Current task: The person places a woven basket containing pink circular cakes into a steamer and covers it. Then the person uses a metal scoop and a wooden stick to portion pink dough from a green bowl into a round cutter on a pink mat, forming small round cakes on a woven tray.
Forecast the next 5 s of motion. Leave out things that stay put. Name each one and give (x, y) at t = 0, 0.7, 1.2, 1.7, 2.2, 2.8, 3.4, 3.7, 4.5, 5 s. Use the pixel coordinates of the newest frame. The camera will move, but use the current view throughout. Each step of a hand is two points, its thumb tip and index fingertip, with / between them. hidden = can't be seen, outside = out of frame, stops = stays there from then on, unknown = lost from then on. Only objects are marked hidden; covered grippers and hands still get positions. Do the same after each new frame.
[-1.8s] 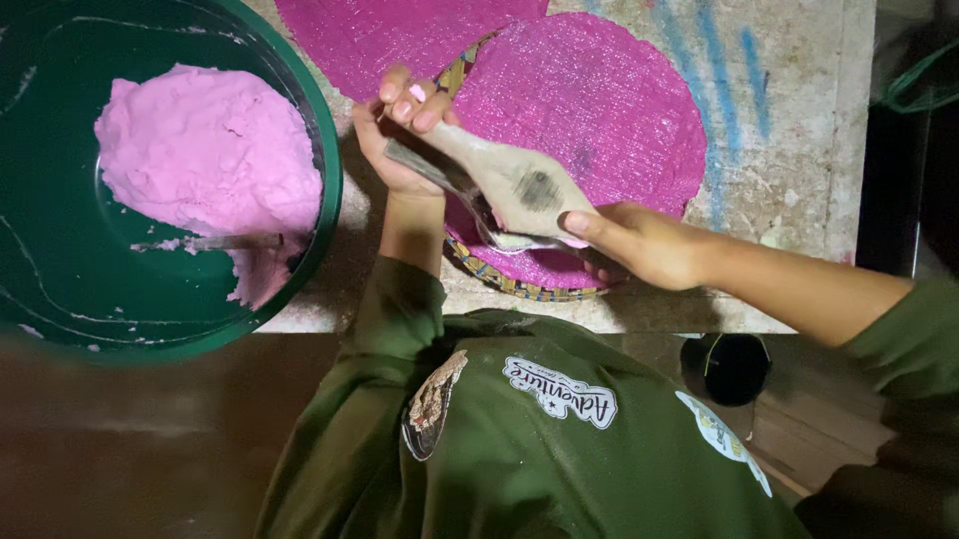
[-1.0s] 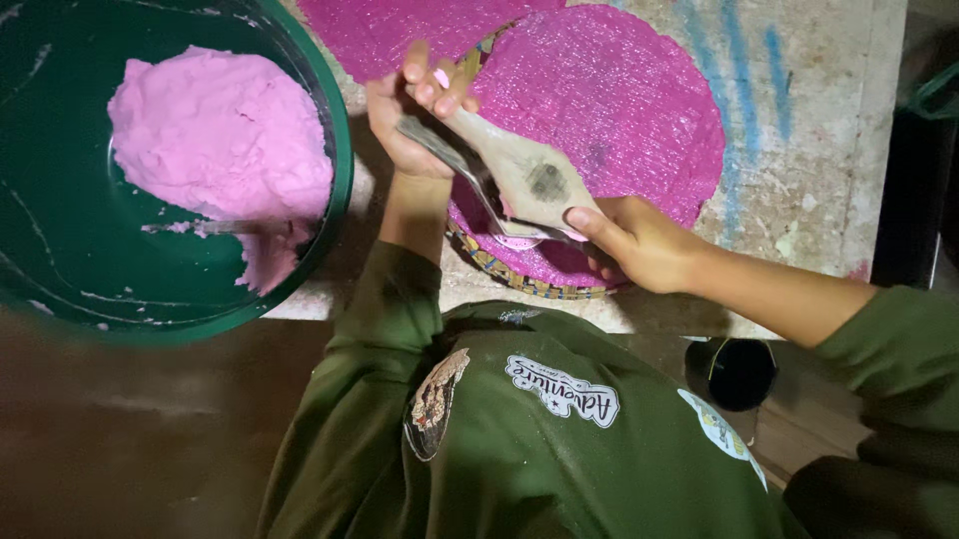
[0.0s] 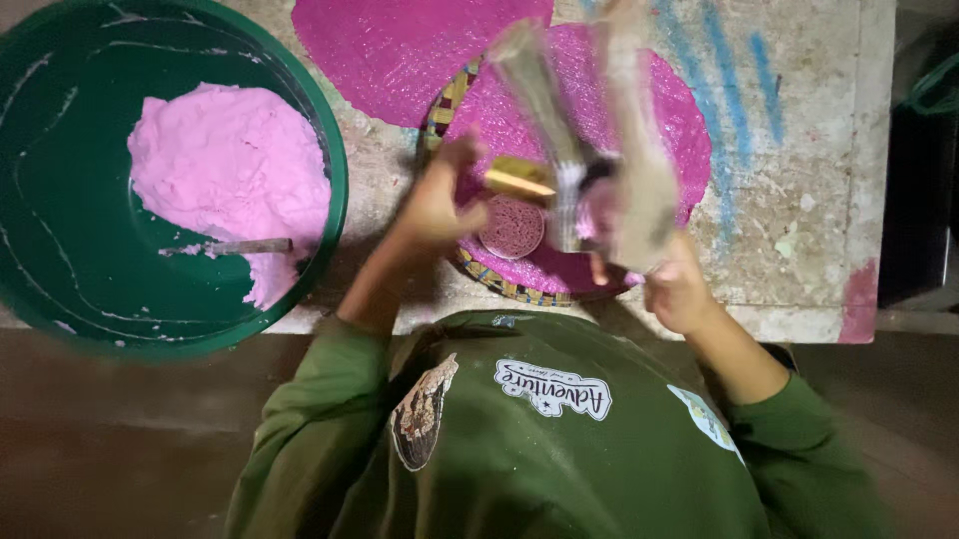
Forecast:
wooden dough press with brass barrel: (599, 195) (751, 241) (756, 250) (609, 214) (513, 160) (529, 147) (531, 140) (534, 136) (758, 220) (510, 392)
white ring cutter: (511, 226) (484, 130) (497, 170) (511, 195) (511, 195) (511, 195) (511, 195) (511, 195) (509, 136) (517, 77)
left hand: (490, 212)/(471, 128) (466, 150)/(420, 78) (490, 206)/(490, 202) (487, 175)/(517, 124) (362, 64)/(402, 91) (391, 42)/(423, 78) (400, 41)/(432, 73) (398, 33)/(429, 63) (499, 180)/(508, 73) (514, 498)/(540, 465)
right hand: (650, 254)/(604, 235) (778, 321)/(711, 286) (779, 327)/(707, 289) (649, 258)/(618, 279) (562, 181)/(589, 222) (564, 172)/(586, 175) (574, 166)/(594, 183) (568, 161)/(583, 170) (745, 286)/(685, 280) (588, 395)/(628, 316)

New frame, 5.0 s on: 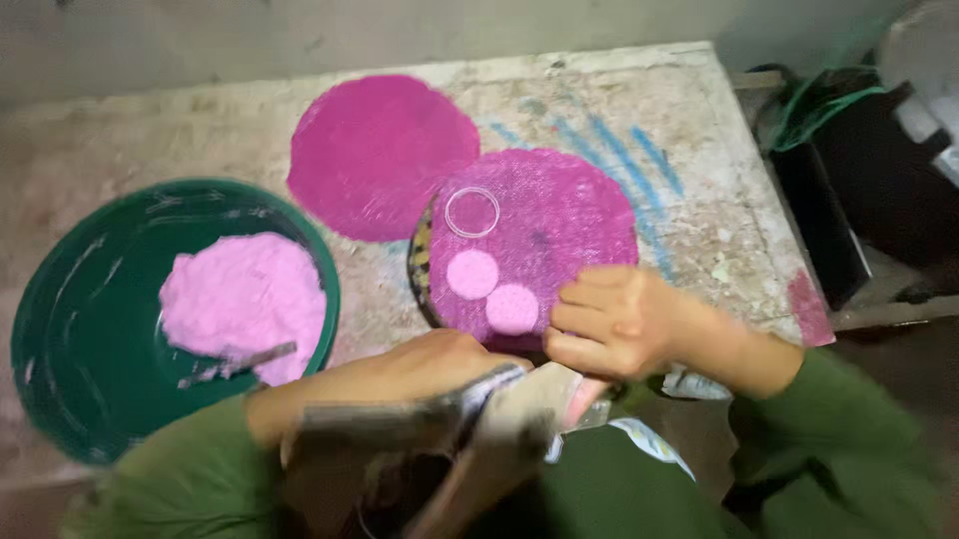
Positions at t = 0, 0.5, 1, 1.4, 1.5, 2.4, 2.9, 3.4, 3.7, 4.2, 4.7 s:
wooden dough press with brass barrel: (487, 412) (309, 392) (180, 300) (169, 314) (146, 333) (110, 361) (108, 356) (193, 327) (234, 317) (212, 316) (190, 312)
flat dough-scooping stick: (240, 364) (240, 364) (242, 344) (243, 328) (245, 331) (253, 318) (307, 326) (255, 276) (194, 325) (177, 330) (132, 311)
left hand: (492, 472)/(509, 446) (267, 394)/(300, 397) (201, 362)/(244, 309) (198, 357)/(209, 341) (192, 357)/(196, 349) (145, 338)/(84, 332) (147, 334)/(83, 328) (227, 335)/(151, 282) (258, 316)/(222, 277) (244, 323)/(216, 289) (227, 317)/(171, 274)
right hand: (562, 417)/(574, 342) (457, 380)/(466, 336) (225, 227)/(162, 181) (259, 301)/(259, 302) (270, 318)/(273, 310) (300, 316)/(309, 309) (346, 320)/(338, 323) (306, 255)/(298, 253) (256, 312)/(243, 303) (253, 312)/(229, 295) (221, 290)/(205, 283)

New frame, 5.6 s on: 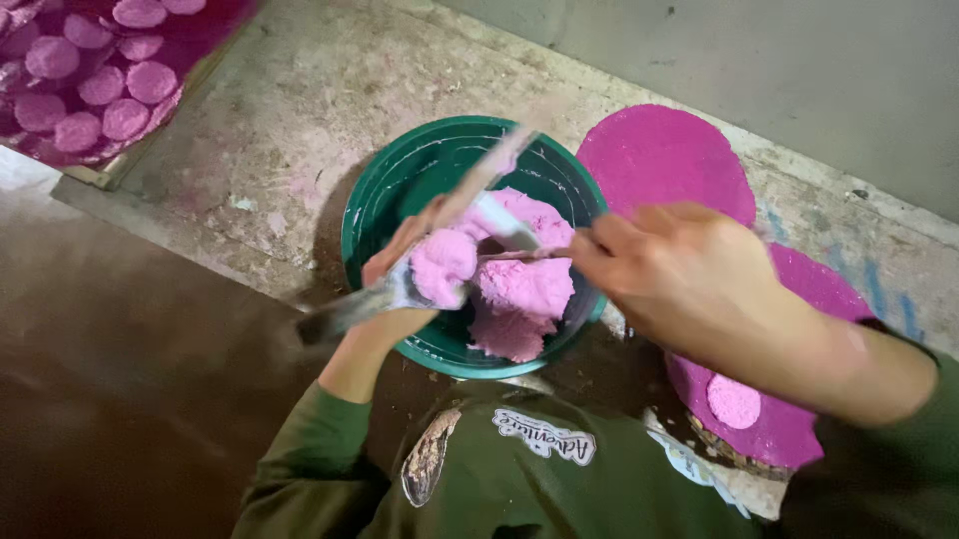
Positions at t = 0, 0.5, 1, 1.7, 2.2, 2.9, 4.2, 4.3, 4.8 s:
wooden dough press with brass barrel: (437, 258) (469, 256) (451, 244) (403, 198) (408, 200) (349, 168) (749, 389) (816, 419) (888, 472)
white ring cutter: (733, 288) (733, 288) (733, 288) (733, 288) (733, 288) (733, 288) (733, 288) (733, 288) (674, 348)
flat dough-scooping stick: (532, 255) (512, 256) (497, 257) (473, 275) (487, 259) (492, 302) (509, 328) stops
woven tray topped with pink mat: (772, 356) (772, 356) (772, 356) (772, 356) (772, 356) (772, 356) (772, 356) (772, 356) (747, 379)
left hand: (456, 270)/(444, 209) (485, 285)/(478, 220) (476, 281)/(467, 201) (430, 209)/(392, 153) (445, 215)/(405, 163) (385, 210)/(373, 190) (698, 366)/(714, 341) (674, 290)/(691, 257) (605, 364)/(589, 322)
right hand: (632, 268)/(622, 256) (536, 287)/(536, 269) (537, 291)/(531, 270) (505, 297)/(485, 260) (506, 277)/(489, 245) (513, 312)/(496, 274) (737, 500)/(733, 434) (759, 509)/(782, 453) (812, 538)/(804, 477)

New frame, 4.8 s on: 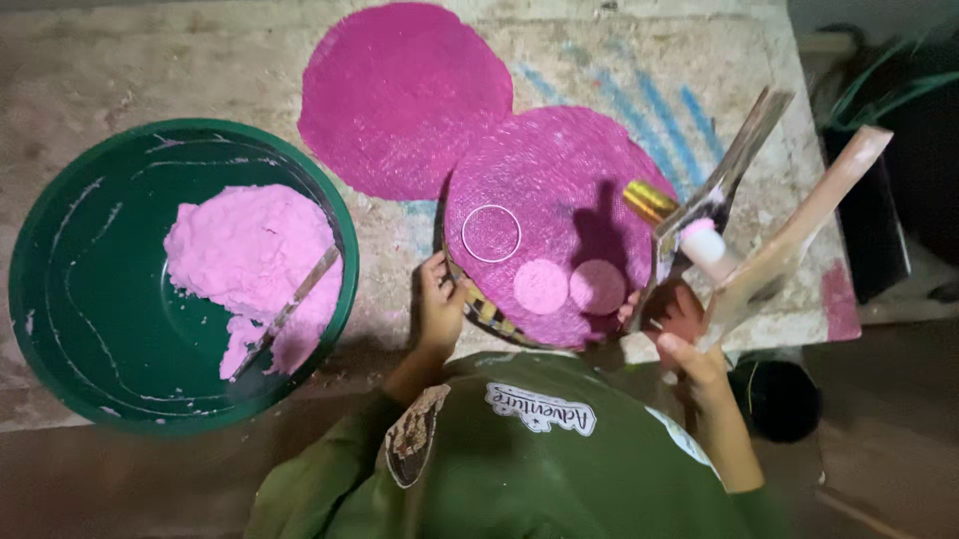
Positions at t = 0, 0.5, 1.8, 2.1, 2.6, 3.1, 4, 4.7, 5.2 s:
wooden dough press with brass barrel: (707, 247) (724, 274) (542, 235) (511, 236) (525, 219) (534, 220) (633, 240) (738, 262) (730, 264)
white ring cutter: (491, 234) (503, 255) (508, 263) (508, 263) (508, 263) (508, 263) (503, 258) (498, 212) (493, 216)
left hand: (468, 275)/(437, 243) (505, 289)/(480, 209) (429, 171)/(441, 163) (397, 177)/(417, 174) (423, 137)/(440, 146) (430, 147)/(445, 154) (487, 270)/(506, 234) (498, 255)/(479, 175) (469, 253)/(474, 227)
right hand: (664, 342)/(653, 287) (669, 366)/(662, 296) (607, 262)/(613, 302) (569, 260)/(599, 321) (569, 254)/(578, 266) (577, 252)/(607, 290) (660, 292)/(621, 265) (763, 342)/(700, 279) (748, 340)/(692, 299)

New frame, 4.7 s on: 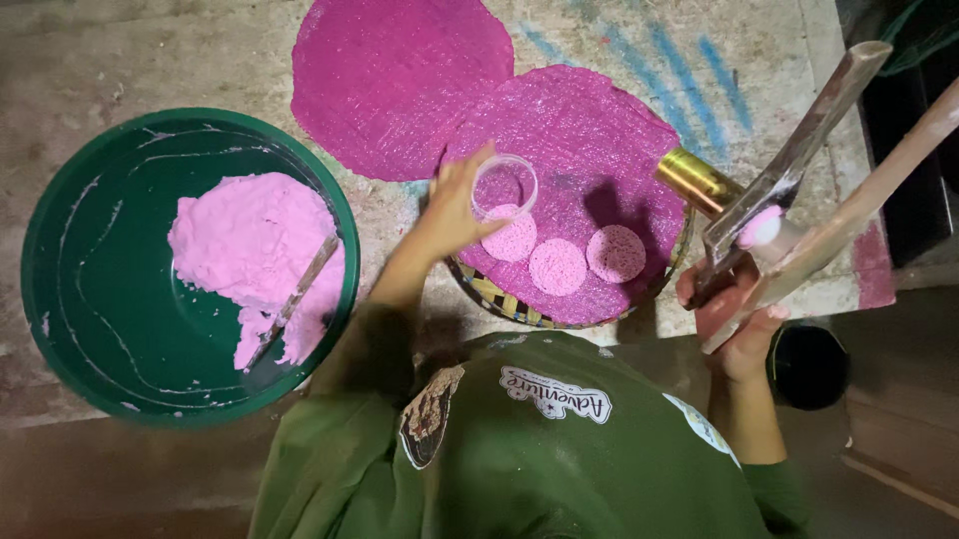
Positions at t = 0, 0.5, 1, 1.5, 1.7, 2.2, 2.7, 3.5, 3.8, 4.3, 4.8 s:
wooden dough press with brass barrel: (764, 232) (755, 234) (713, 226) (705, 210) (707, 196) (555, 201) (496, 178) (494, 176) (519, 169) (495, 165) (667, 151)
white ring cutter: (503, 187) (498, 193) (518, 228) (503, 214) stops
woven tray topped with pink mat: (566, 198) (578, 207) (577, 203) (572, 199) (571, 180) (551, 169) stops
left hand: (506, 231)/(483, 148) (476, 230)/(480, 203) (503, 263)/(509, 256) (486, 242)/(483, 217) (488, 234)/(478, 209) (430, 139)/(485, 102) (364, 129)/(396, 144) (376, 118)/(400, 138) (406, 123)/(423, 138) (375, 109)/(408, 119) (504, 253)/(494, 172)
right hand: (790, 319)/(721, 251) (774, 316)/(713, 272) (741, 296)/(682, 254) (736, 288)/(683, 235) (742, 273)/(682, 221) (632, 240)/(608, 275) (546, 196)/(564, 213) (536, 195)/(547, 196) (559, 187)/(578, 195) (545, 185)/(556, 181) (695, 233)/(643, 224)

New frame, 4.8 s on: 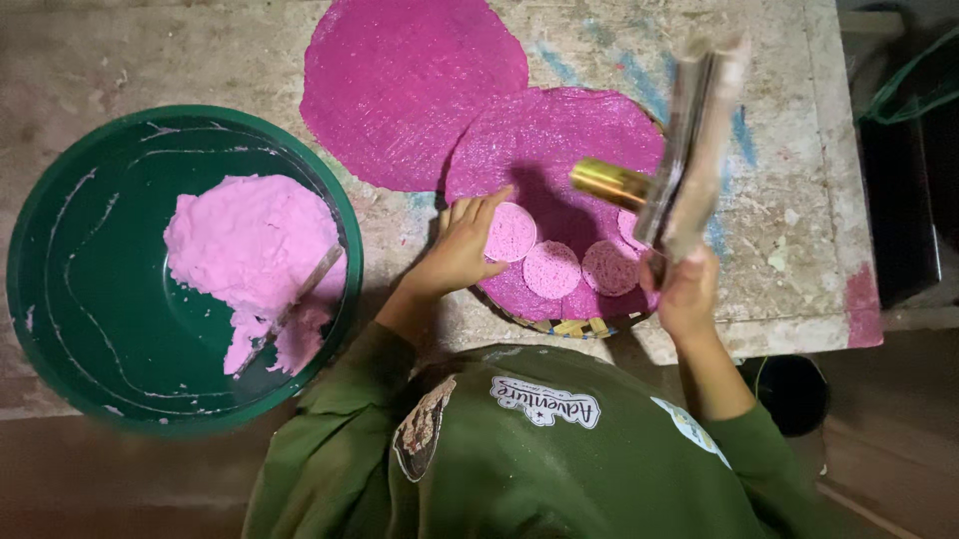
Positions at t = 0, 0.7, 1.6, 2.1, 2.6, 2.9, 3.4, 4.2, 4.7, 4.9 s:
wooden dough press with brass barrel: (677, 183) (518, 363) (224, 346) (97, 296) (89, 287) (94, 297) (78, 294) (86, 284) (70, 286) (50, 282)
white ring cutter: (506, 232) (487, 131) stops
flat dough-scooping stick: (294, 305) (294, 305) (294, 305) (323, 237) (280, 250) (305, 264) (294, 299) (319, 261) (339, 275) (332, 293)
left hand: (506, 270)/(502, 188) (546, 424)/(600, 351) (182, 390)/(204, 352) (154, 318)/(155, 301) (143, 285)/(112, 276) (147, 289)/(90, 273) (134, 289)/(100, 286) (141, 286)/(119, 278) (123, 281)/(76, 269) (98, 270)/(64, 268)
right hand: (702, 267)/(648, 251) (594, 403)/(624, 342) (311, 262)/(309, 226) (333, 236)/(319, 211) (303, 256)/(301, 243) (341, 273)/(341, 262) (335, 296)/(313, 283) (342, 264)/(337, 250) (372, 281)/(374, 275) (356, 289)/(341, 283)

